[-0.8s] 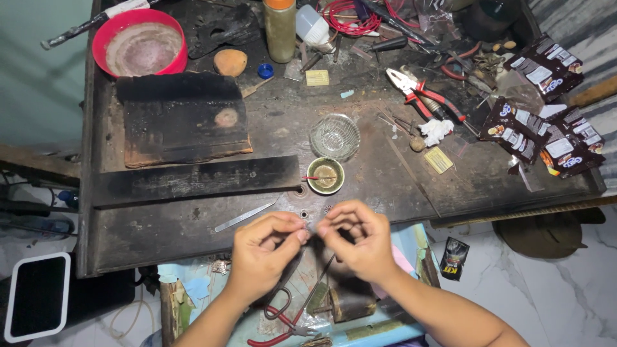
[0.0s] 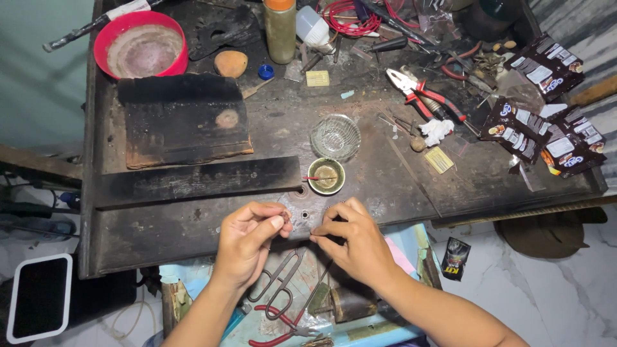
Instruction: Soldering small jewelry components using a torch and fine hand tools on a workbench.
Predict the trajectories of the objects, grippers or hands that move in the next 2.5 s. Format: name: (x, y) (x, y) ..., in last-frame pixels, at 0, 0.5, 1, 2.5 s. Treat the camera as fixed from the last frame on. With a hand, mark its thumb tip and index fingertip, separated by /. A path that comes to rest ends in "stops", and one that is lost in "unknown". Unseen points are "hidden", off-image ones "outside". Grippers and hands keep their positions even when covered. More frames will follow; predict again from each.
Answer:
small ornate metal jewelry piece: (285, 218) (305, 238) (309, 243) (310, 240)
left hand: (280, 221)/(279, 214) (300, 242)/(298, 236) (306, 246)/(303, 242) (307, 243)/(304, 239)
right hand: (315, 238)/(314, 234) (321, 246)/(321, 244) (323, 247)/(326, 245) (324, 243)/(322, 239)

